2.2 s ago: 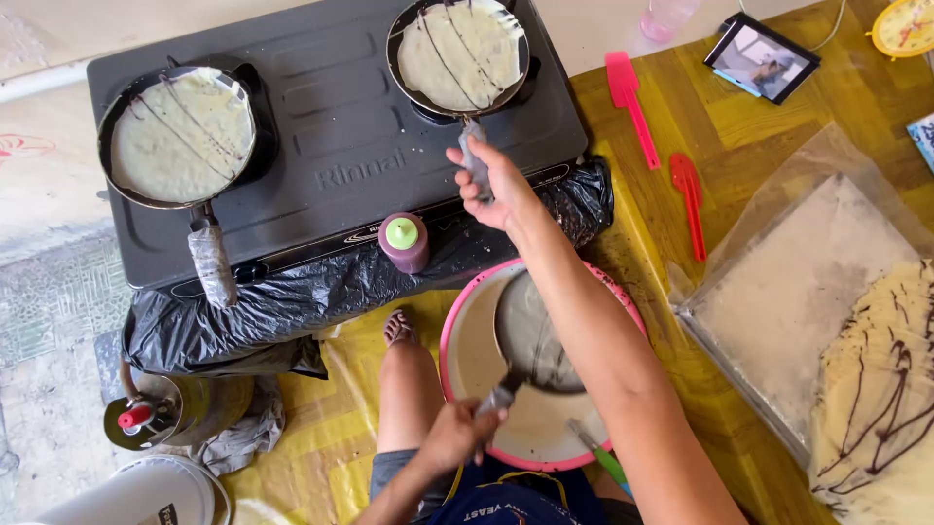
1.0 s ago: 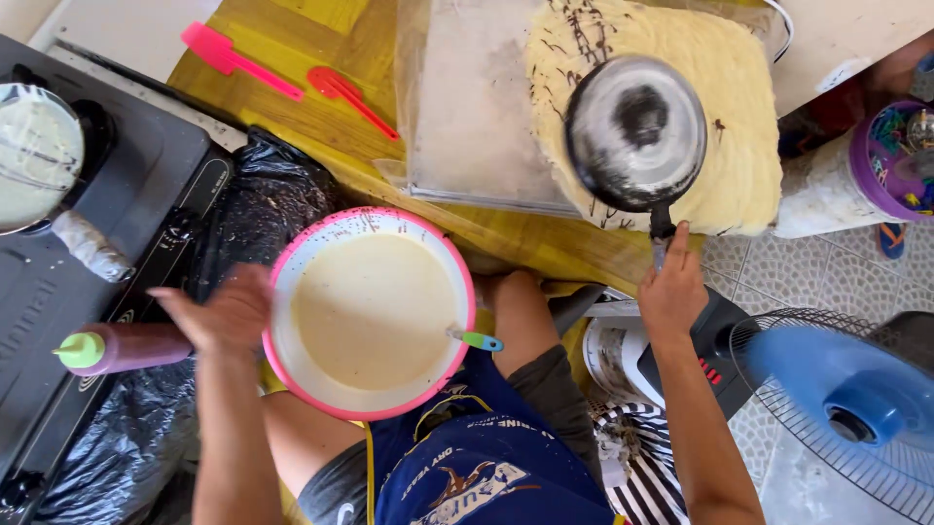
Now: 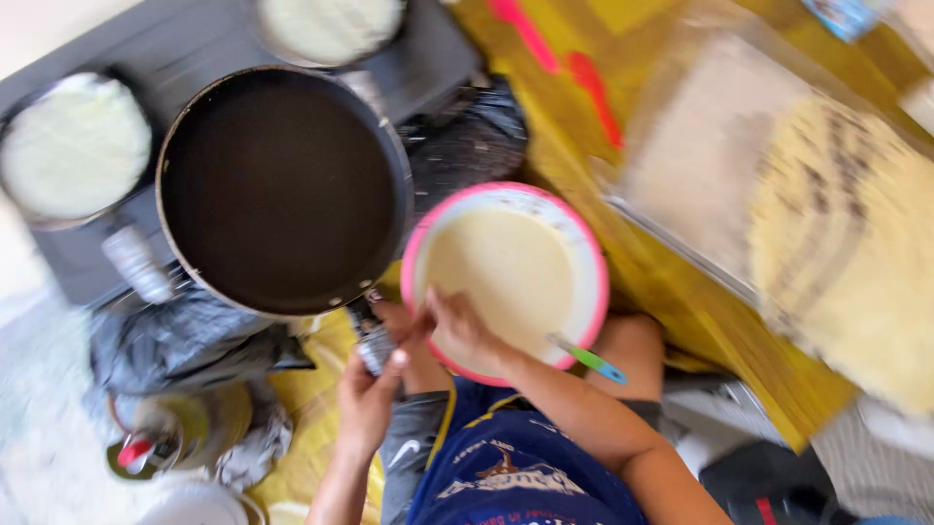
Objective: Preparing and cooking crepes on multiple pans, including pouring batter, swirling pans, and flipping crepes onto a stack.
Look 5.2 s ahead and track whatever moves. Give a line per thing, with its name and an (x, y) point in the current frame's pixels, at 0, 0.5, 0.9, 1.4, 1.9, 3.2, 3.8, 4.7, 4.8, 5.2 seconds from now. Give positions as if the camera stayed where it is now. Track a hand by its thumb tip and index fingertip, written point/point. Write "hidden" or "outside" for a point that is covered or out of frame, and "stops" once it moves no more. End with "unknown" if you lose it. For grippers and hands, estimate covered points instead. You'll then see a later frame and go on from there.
small black frying pan with wrapped handle: (285, 193) (254, 282) (509, 303) (557, 304) (484, 273) (481, 256) (478, 239) (542, 250) (538, 280) (544, 281)
purple squeeze bottle with green cap: (336, 210) (361, 217) (570, 330) (646, 396) (548, 291) (337, 193) stops
ladle with green handle: (584, 356) (584, 356) (584, 356) (584, 356) (584, 356) (597, 303) (550, 276) (564, 292) (579, 282) (615, 280)
left hand: (405, 358)/(394, 343) (309, 412)/(316, 429) (472, 395)/(462, 414) (508, 396)/(496, 412) (450, 379)/(447, 396) (434, 344)/(405, 352) (445, 311)/(437, 333) (495, 322)/(497, 351) (494, 326)/(487, 353) (486, 373)/(473, 386)
right hand: (434, 285)/(415, 333) (361, 229)/(379, 175) (555, 342)/(575, 306) (604, 396)/(632, 359) (514, 294)/(553, 255) (650, 321)/(653, 317) (628, 333)/(617, 302) (638, 353)/(630, 327) (640, 349)/(643, 318) (658, 354)/(671, 325)

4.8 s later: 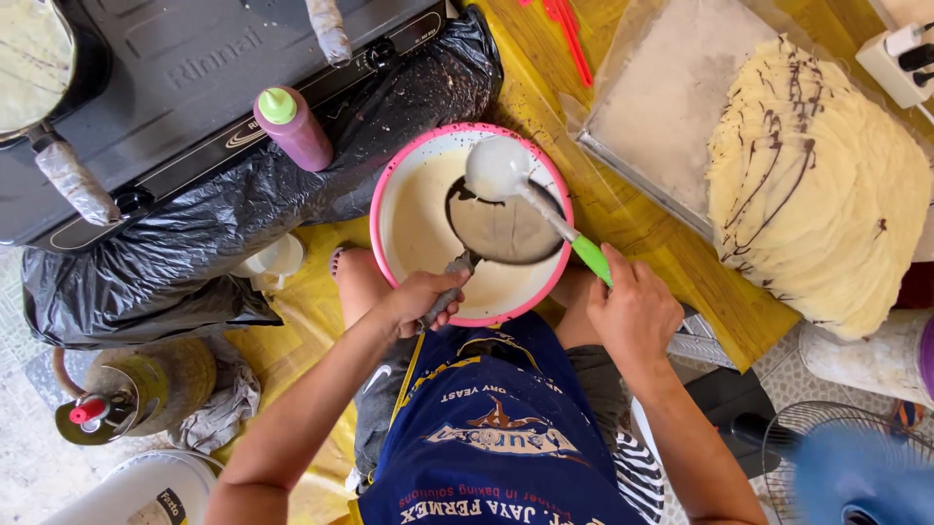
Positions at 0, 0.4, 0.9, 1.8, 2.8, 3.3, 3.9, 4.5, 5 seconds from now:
small black frying pan with wrapped handle: (505, 222) (514, 222) (493, 215) (447, 227) outside outside hidden hidden (15, 98)
small black frying pan with wrapped handle: (34, 66) (34, 66) (34, 66) (34, 66) outside (549, 159) (727, 215) (589, 94) (62, 326)
ladle with green handle: (547, 213) (580, 214) (586, 213) (529, 296) (558, 313) stops
left hand: (463, 270)/(457, 298) (458, 317)/(445, 332) (442, 307)/(430, 327) (396, 302)/(391, 302) (124, 181)/(154, 202) (55, 163)/(105, 180) (131, 297)/(165, 307) (537, 294)/(508, 237) (270, 412)/(261, 405)
right hand: (605, 278)/(608, 247) (621, 285)/(632, 257) (623, 280)/(639, 256) (550, 317)/(541, 294) (200, 82)/(172, 74) (618, 291)/(579, 270) (711, 327)/(756, 298) (587, 260)/(582, 265) (336, 185)/(385, 121)

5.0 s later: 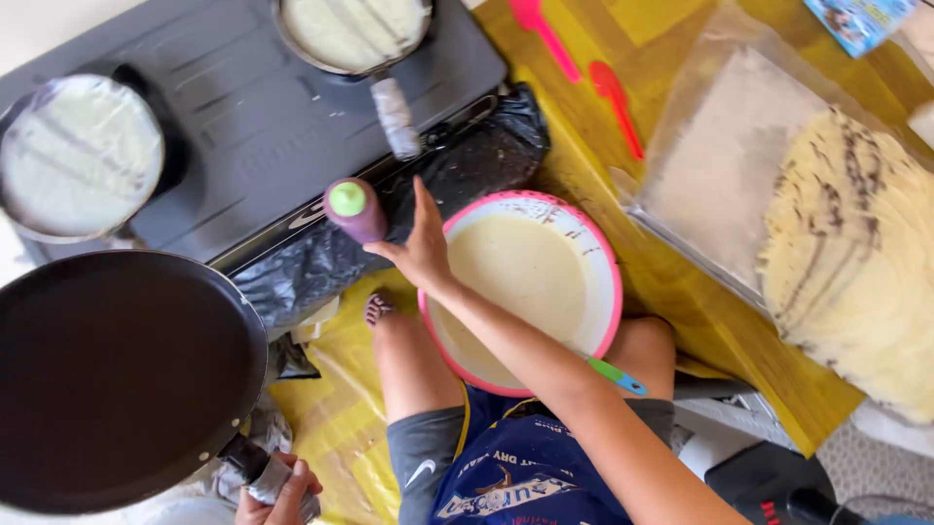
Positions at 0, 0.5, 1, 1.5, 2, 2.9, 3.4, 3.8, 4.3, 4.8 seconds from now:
small black frying pan with wrapped handle: (124, 379) (352, 315) (527, 308) (494, 287) (142, 366) (588, 117) (615, 137) (656, 157) (522, 199) (471, 262)
purple squeeze bottle with green cap: (355, 211) (458, 288) (603, 373) (603, 318) (343, 221) (349, 216) stops
ladle with green handle: (613, 375) (613, 375) (613, 375) (613, 375) (613, 375) (613, 375) (613, 375) (613, 375) (613, 375) (600, 316)
left hand: (303, 468)/(294, 460) (394, 438)/(388, 455) (506, 420)/(494, 425) (470, 417)/(463, 424) (337, 502)/(318, 497) (581, 261)/(571, 244) (597, 269)/(592, 243) (619, 280)/(610, 252) (524, 333)/(499, 327) (442, 366)/(415, 374)
right hand: (369, 248)/(416, 186) (437, 308)/(457, 244) (581, 384)/(595, 333) (558, 318)/(602, 267) (336, 256)/(368, 191) (890, 477)/(846, 446) (925, 484)/(877, 429) outside/(904, 417) (568, 367)/(582, 338) (635, 325)/(634, 321)

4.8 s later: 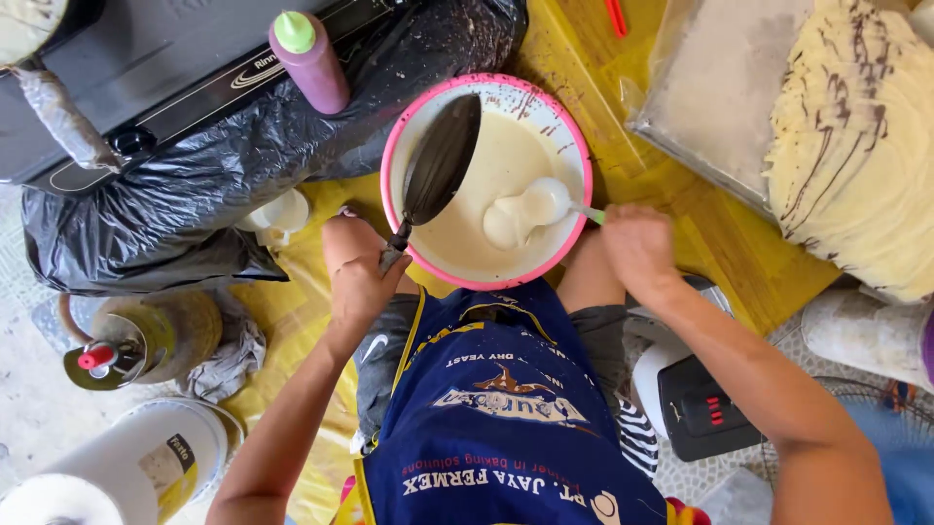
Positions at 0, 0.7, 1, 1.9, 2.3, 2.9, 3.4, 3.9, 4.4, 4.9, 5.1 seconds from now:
small black frying pan with wrapped handle: outside outside outside outside outside outside outside outside outside outside (765, 92)
small black frying pan with wrapped handle: (442, 157) (452, 149) (442, 158) (532, 182) (543, 184) (540, 195) (486, 191) (454, 161) outside outside outside
ladle with green handle: (575, 209) (534, 192) (542, 162) (587, 174) (609, 184) (636, 174) (547, 253) (542, 236) (573, 253) stops
left hand: (410, 264)/(382, 274) (430, 230)/(422, 256) (416, 248)/(425, 277) (489, 265)/(473, 278) (488, 286)/(475, 297) (474, 286)/(464, 297) (393, 283)/(387, 282) (418, 260)/(399, 265) (423, 117)/(429, 140) outside outside
right hand: (609, 228)/(609, 225) (612, 240)/(603, 212) (625, 221)/(614, 192) (625, 242)/(637, 212) (644, 254)/(657, 227) (652, 247)/(673, 222) (572, 273)/(565, 269) (552, 224)/(566, 209) outside (734, 152)/(696, 138) (766, 221)/(738, 201)

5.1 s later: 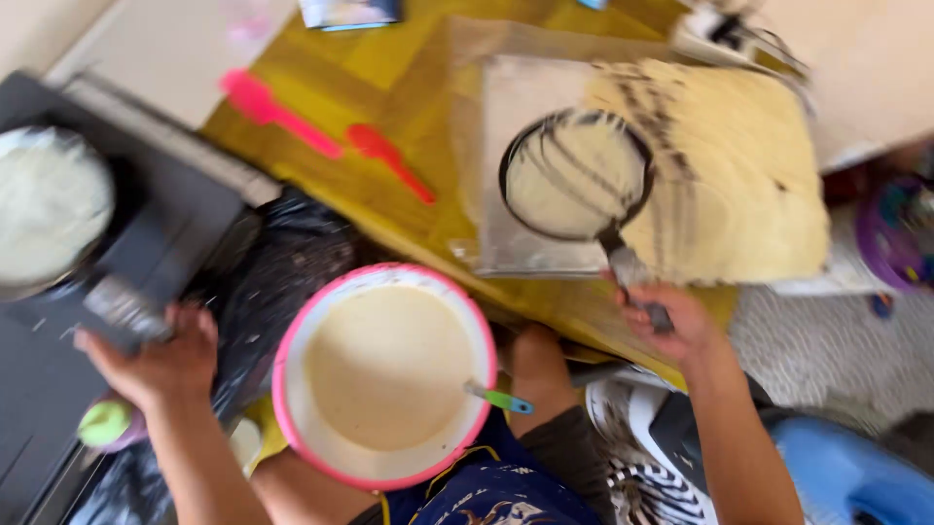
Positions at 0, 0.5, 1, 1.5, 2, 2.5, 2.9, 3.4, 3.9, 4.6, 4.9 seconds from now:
small black frying pan with wrapped handle: (575, 175) (626, 90) (348, 190) outside (367, 379) (456, 346) (351, 353) outside (369, 369) (362, 340) (334, 339)
purple squeeze bottle with green cap: (112, 424) (112, 424) (112, 424) (159, 399) (446, 402) (507, 355) (437, 332) (177, 369) stops
ladle with green handle: (498, 398) (498, 398) (498, 398) (498, 398) (498, 398) (498, 398) (498, 398) (498, 398) (464, 378) (408, 435) (369, 445)
left hand: (86, 340)/(158, 307) (335, 430)/(385, 455) (468, 394)/(431, 355) outside (400, 503)/(398, 522) (461, 464)/(457, 477) (379, 493)/(385, 510) outside (381, 483)/(372, 509) (361, 436)/(365, 456) (344, 436)/(356, 458)
right hand: (636, 288)/(609, 272) (673, 185)/(685, 149) (467, 343)/(467, 312) (185, 449)/(188, 354) (433, 426)/(439, 351) (513, 393)/(526, 340) (410, 362)/(436, 292) (219, 393)/(214, 321) (508, 338)/(507, 336) (531, 367)/(509, 348) (517, 359)/(486, 349)

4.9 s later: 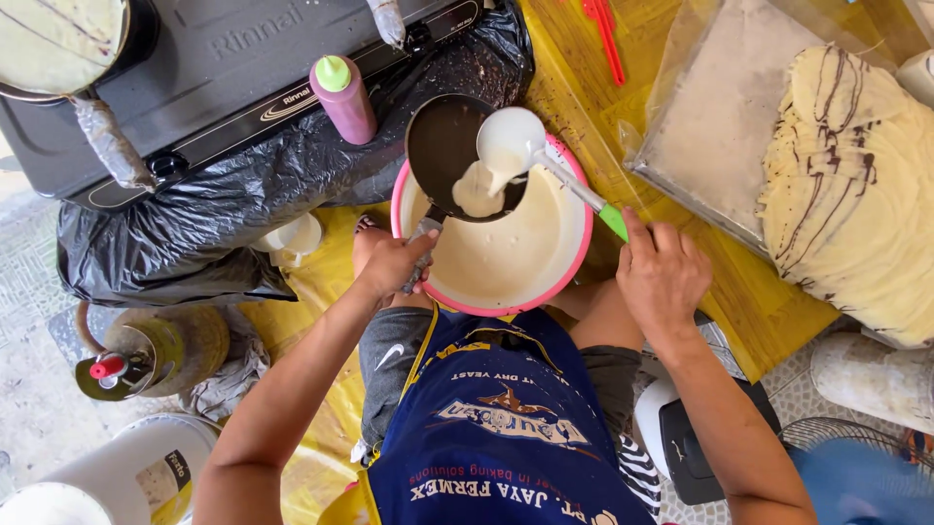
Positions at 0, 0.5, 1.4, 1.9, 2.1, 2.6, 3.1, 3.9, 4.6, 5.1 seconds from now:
small black frying pan with wrapped handle: (58, 38) (58, 38) (58, 38) (58, 38) (58, 38) (58, 38) (58, 38) outside (536, 70) (885, 119)
small black frying pan with wrapped handle: (464, 157) (478, 139) (547, 213) (574, 213) (571, 210) (485, 191) (484, 187) (474, 113) (30, 11) hidden
ladle with green handle: (560, 175) (561, 181) (632, 202) (626, 185) (590, 195) (577, 252) (540, 269) (558, 277) (579, 286) (579, 286)
left hand: (435, 234)/(427, 262) (469, 257)/(475, 275) (488, 299)/(474, 315) (509, 309)/(499, 323) (504, 306)/(494, 319) (425, 278)/(391, 282) (418, 268)/(391, 266) (410, 247)/(411, 253) (71, 117)/(113, 128) unknown
right hand: (637, 241)/(624, 211) (650, 253)/(633, 224) (661, 286)/(672, 258) (665, 275)/(667, 242) (646, 278)/(649, 247) (614, 295)/(611, 273) (565, 288)/(554, 279) (19, 97)/(36, 122) (619, 218)/(576, 196) (802, 237)/(846, 215)

